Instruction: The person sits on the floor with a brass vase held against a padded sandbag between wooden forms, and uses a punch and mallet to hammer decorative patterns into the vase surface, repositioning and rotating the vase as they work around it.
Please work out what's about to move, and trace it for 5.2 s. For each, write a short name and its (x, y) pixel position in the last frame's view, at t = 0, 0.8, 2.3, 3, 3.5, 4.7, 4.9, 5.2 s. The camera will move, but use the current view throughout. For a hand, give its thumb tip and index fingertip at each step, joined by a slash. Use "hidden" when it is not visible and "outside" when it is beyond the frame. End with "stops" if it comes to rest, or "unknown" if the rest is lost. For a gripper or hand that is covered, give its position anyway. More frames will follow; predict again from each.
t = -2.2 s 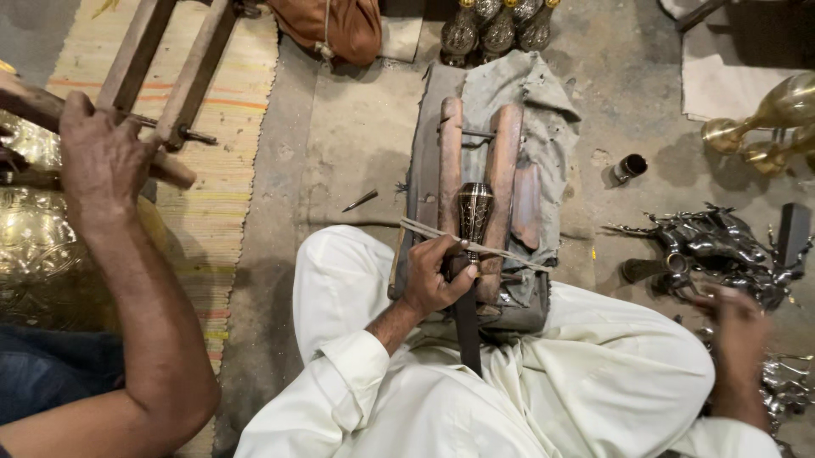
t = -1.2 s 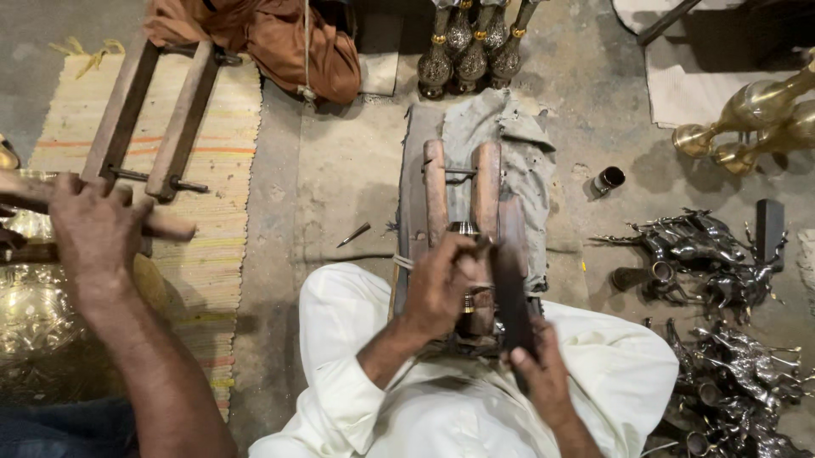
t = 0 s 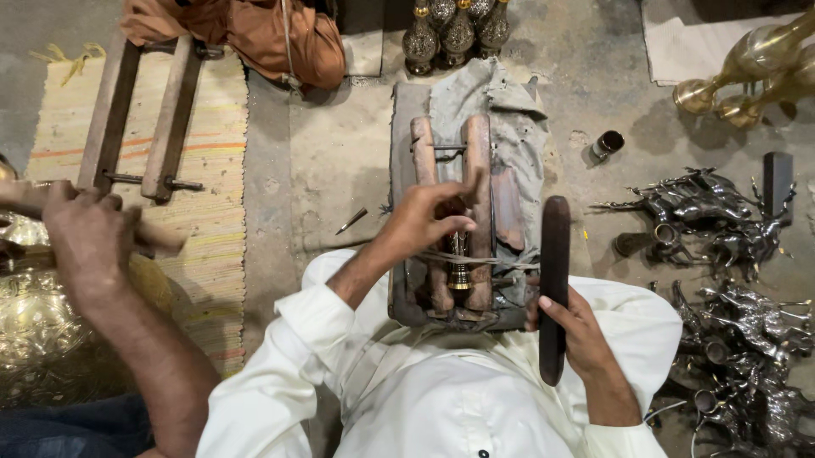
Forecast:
long dark wooden mallet stick: (554, 290) (579, 271) (588, 176) (615, 204) (620, 229) (618, 260) (619, 252) (605, 265)
small metal punch: (469, 197) (498, 240) (441, 219) (465, 217) (481, 231) (501, 238) (498, 236) (438, 206)
left hand: (468, 226)/(470, 195) (466, 233)/(492, 230) (461, 230)/(449, 216) (468, 233)/(467, 210) (468, 244)/(483, 220) (467, 236)/(493, 229) (465, 237)/(492, 226) (454, 223)/(447, 208)
right hand: (542, 300)/(530, 282) (585, 285)/(594, 254) (568, 185)/(540, 152) (602, 222)/(588, 184) (616, 247)/(599, 206) (611, 268)/(622, 239) (607, 266)/(622, 235) (595, 283)/(592, 241)

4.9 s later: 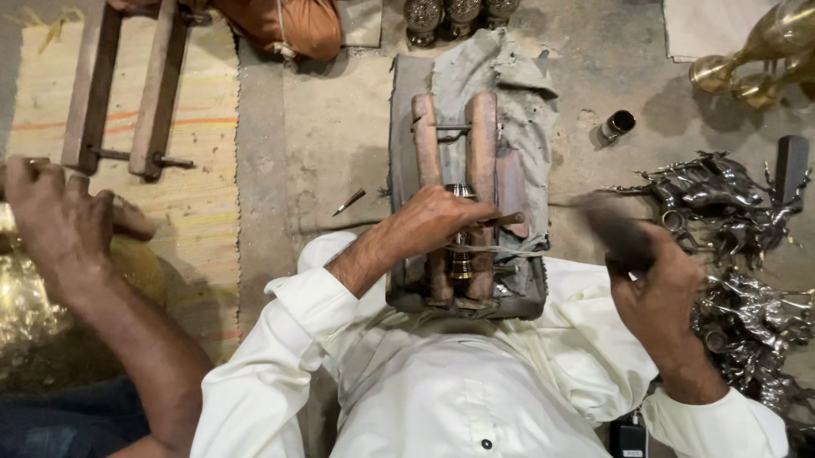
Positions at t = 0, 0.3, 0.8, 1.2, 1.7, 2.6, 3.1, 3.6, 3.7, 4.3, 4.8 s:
long dark wooden mallet stick: (627, 242) (610, 254) (558, 185) (602, 169) (631, 186) (632, 237) (569, 261) (590, 250) (601, 247) (613, 215) (592, 210)
small metal punch: (500, 221) (439, 189) (431, 220) (448, 205) (482, 200) (505, 222) (503, 205) (514, 215) (513, 213) (492, 206) (442, 203)
left hand: (466, 221)/(494, 211) (454, 206)/(447, 191) (455, 220)/(443, 208) (459, 220)/(454, 199) (468, 220)/(476, 196) (482, 235)/(499, 215) (477, 220)/(497, 196) (476, 215)/(505, 205) (478, 214)/(505, 204) (465, 221)/(486, 201) (460, 218)/(448, 206)
right hand: (611, 255)/(629, 222) (598, 270)/(597, 228) (546, 178)/(541, 156) (586, 173)/(571, 137) (625, 213)/(610, 159) (606, 249)/(631, 225) (551, 283)/(560, 261) (587, 266)/(601, 234) (593, 259)/(609, 228) (606, 229)/(616, 188) (583, 223)/(570, 186)

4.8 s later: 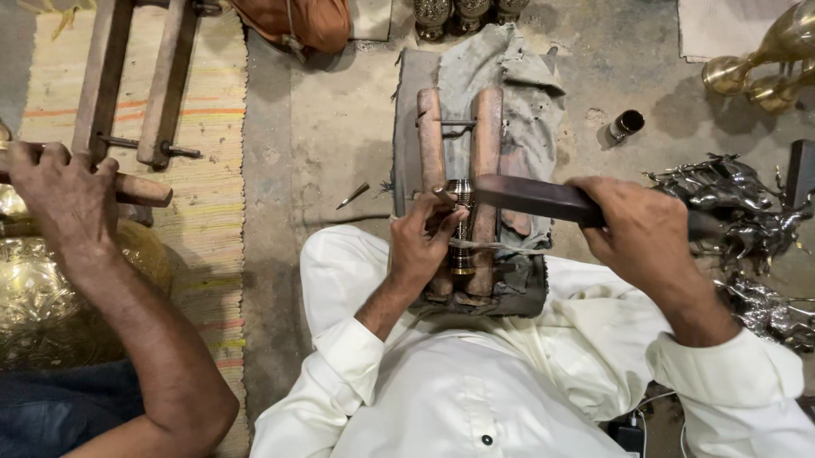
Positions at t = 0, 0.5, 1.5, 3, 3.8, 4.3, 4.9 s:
long dark wooden mallet stick: (596, 209) (620, 181) (623, 219) (599, 221) (618, 195) (581, 145) (605, 155)
small metal punch: (446, 198) (470, 203) (507, 197) (504, 201) (474, 196) (449, 191) (443, 213)
left hand: (463, 214)/(451, 202) (469, 218)/(467, 193) (484, 212)/(497, 192) (480, 214)/(498, 193) (473, 210)/(474, 185) (463, 208)/(453, 198) (464, 210)/(448, 199)
right hand: (587, 222)/(574, 184) (603, 190)/(587, 156) (612, 231)/(617, 197) (577, 238)/(595, 214) (607, 205)/(595, 164) (575, 149)/(554, 123) (566, 159)/(546, 133)

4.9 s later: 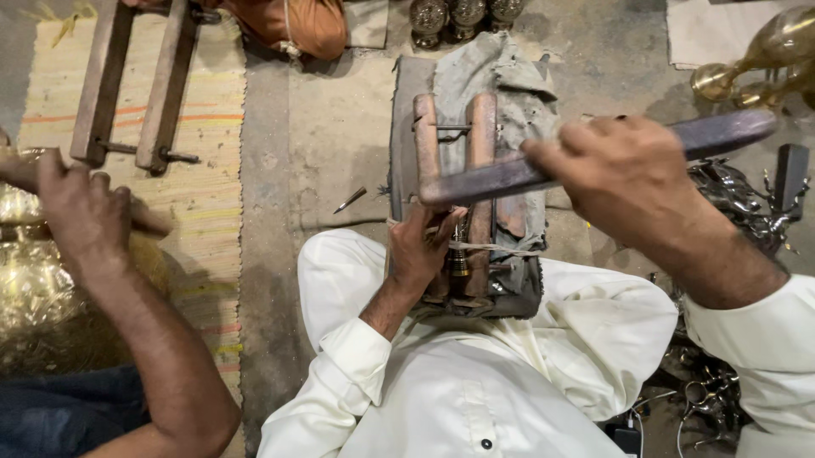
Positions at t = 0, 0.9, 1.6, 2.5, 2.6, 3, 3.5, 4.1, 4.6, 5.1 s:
long dark wooden mallet stick: (596, 158) (646, 197) (616, 214) (608, 144) (598, 135) (597, 150) (588, 149) (631, 166) (598, 213) (615, 208)
small metal punch: (439, 216) (456, 187) (491, 193) (446, 188) (444, 185) (445, 196) (439, 219) (459, 200) (487, 185) (501, 189)
left hand: (460, 213)/(444, 202) (466, 195)/(463, 179) (474, 210)/(480, 190) (451, 206)/(445, 183) (462, 200)/(448, 189) (457, 207)/(444, 193) (458, 210)/(443, 197) (472, 207)/(462, 193) (473, 205)/(484, 178) (479, 206)/(496, 182)
right hand: (558, 162)/(539, 137) (622, 214)/(602, 178) (607, 221)/(607, 186) (581, 144)/(567, 131) (563, 135)/(548, 112) (573, 147)/(547, 131) (550, 153)/(530, 135) (594, 168)/(581, 142) (590, 230)/(589, 195) (612, 220)/(611, 185)

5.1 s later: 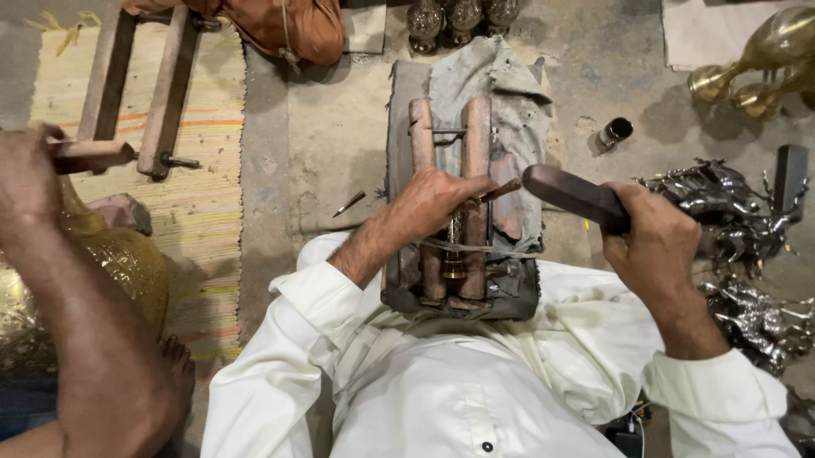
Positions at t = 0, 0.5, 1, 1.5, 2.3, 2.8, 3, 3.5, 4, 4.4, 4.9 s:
long dark wooden mallet stick: (611, 210) (619, 185) (607, 143) (578, 134) (603, 148) (603, 164) (610, 166) (634, 182) (608, 172) (615, 171) (634, 189)
small metal punch: (498, 192) (473, 191) (453, 185) (432, 205) (444, 216) (461, 188) (462, 187) (475, 185) (467, 191) (474, 190) (488, 192)
left hand: (476, 209)/(492, 185) (464, 201)/(473, 173) (453, 206)/(449, 182) (449, 209)/(435, 192) (460, 210)/(445, 199) (462, 205)/(458, 183) (466, 206)/(459, 181) (468, 206)/(476, 177) (466, 210)/(466, 183) (467, 207)/(473, 178) (467, 207)/(483, 183)
right hand: (609, 222)/(607, 188) (604, 201)/(589, 162) (574, 144)/(560, 126) (535, 145)/(510, 123) (556, 148)/(540, 132) (597, 179)/(586, 140) (603, 179)/(594, 139) (625, 199)/(618, 158) (610, 192)/(594, 149) (610, 183)/(612, 146) (626, 206)/(624, 163)

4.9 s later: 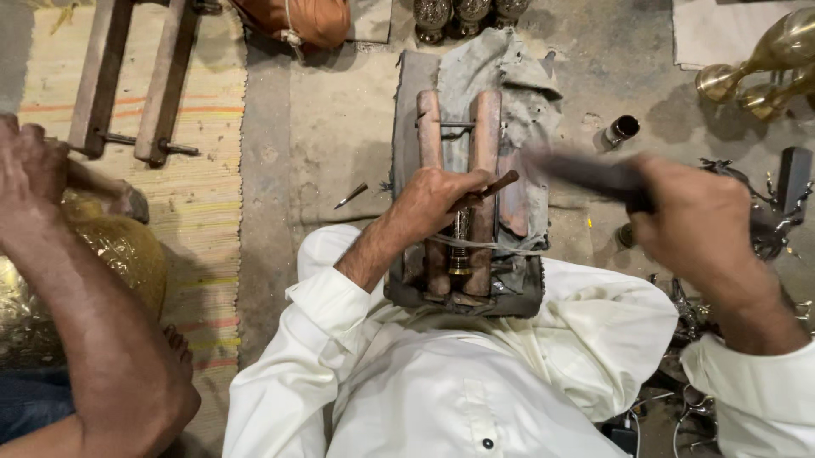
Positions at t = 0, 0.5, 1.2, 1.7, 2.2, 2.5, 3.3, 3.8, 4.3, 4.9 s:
long dark wooden mallet stick: (643, 188) (613, 209) (532, 271) (530, 265) (532, 260) (549, 253) (556, 303) (568, 340) (552, 300) (572, 213)
small metal punch: (494, 187) (430, 170) (403, 205) (411, 192) (413, 186) (413, 185) (419, 179) (419, 180) (414, 188) (414, 198)
left hand: (472, 202)/(490, 178) (448, 188)/(443, 169) (410, 219)/(413, 207) (415, 204)/(418, 196) (416, 200)/(418, 191) (416, 198)/(420, 191) (422, 190)/(424, 182) (422, 190)/(422, 183) (418, 200)/(419, 192) (418, 209)/(419, 202)
right hand: (634, 205)/(634, 161) (600, 231)/(605, 193) (508, 270)/(513, 258) (507, 263)/(513, 250) (508, 259)/(514, 246) (533, 237)/(530, 241) (522, 265)/(539, 257) (535, 315)/(552, 303) (531, 281)/(535, 261) (543, 215)/(558, 192)

